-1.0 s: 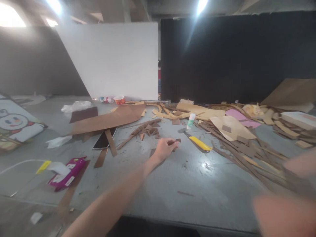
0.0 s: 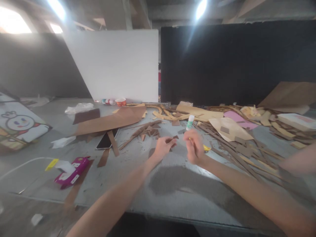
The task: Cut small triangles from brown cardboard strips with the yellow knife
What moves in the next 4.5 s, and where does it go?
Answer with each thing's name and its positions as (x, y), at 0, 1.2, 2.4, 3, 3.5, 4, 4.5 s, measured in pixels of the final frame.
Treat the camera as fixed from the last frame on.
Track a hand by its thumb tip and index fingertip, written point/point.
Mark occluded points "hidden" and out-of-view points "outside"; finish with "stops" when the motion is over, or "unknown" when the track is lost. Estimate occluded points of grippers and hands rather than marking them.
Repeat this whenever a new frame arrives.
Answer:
left hand: (176, 139)/(175, 144) (161, 140)/(161, 139) (172, 138)/(171, 136) stops

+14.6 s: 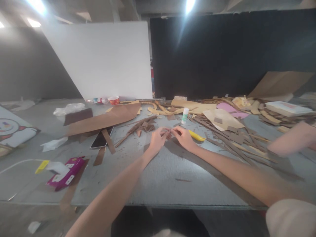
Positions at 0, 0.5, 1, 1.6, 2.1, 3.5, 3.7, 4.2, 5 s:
small brown cardboard piece: hidden hidden hidden hidden (162, 126) (164, 132) (164, 132) (163, 132) (159, 129)
left hand: (170, 131)/(169, 131) (169, 129)/(167, 130) (168, 132)/(169, 130) (151, 129)/(153, 130) (159, 127)/(161, 129) (167, 130)/(166, 136) (168, 130)/(167, 135) (169, 132)/(167, 136) (159, 128)/(158, 132)
right hand: (172, 130)/(171, 134) (171, 132)/(170, 132) (170, 132)/(171, 133) (170, 134)/(170, 135) (171, 131)/(171, 132) (169, 135)/(170, 129) (168, 136)/(169, 133) (168, 134)/(172, 129) (172, 130)/(173, 128)

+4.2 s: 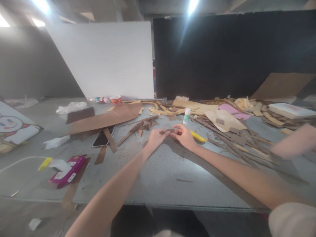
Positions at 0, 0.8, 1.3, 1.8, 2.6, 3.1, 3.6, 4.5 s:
left hand: (170, 132)/(168, 136) (161, 128)/(159, 132) (171, 131)/(169, 137) (169, 129)/(168, 136) (173, 133)/(172, 137) stops
right hand: (170, 134)/(173, 129) (173, 130)/(174, 128) (172, 133)/(172, 133) (170, 134)/(170, 135) (171, 133)/(174, 127) (171, 132)/(173, 129) (171, 132)/(173, 128) (171, 131)/(174, 137)

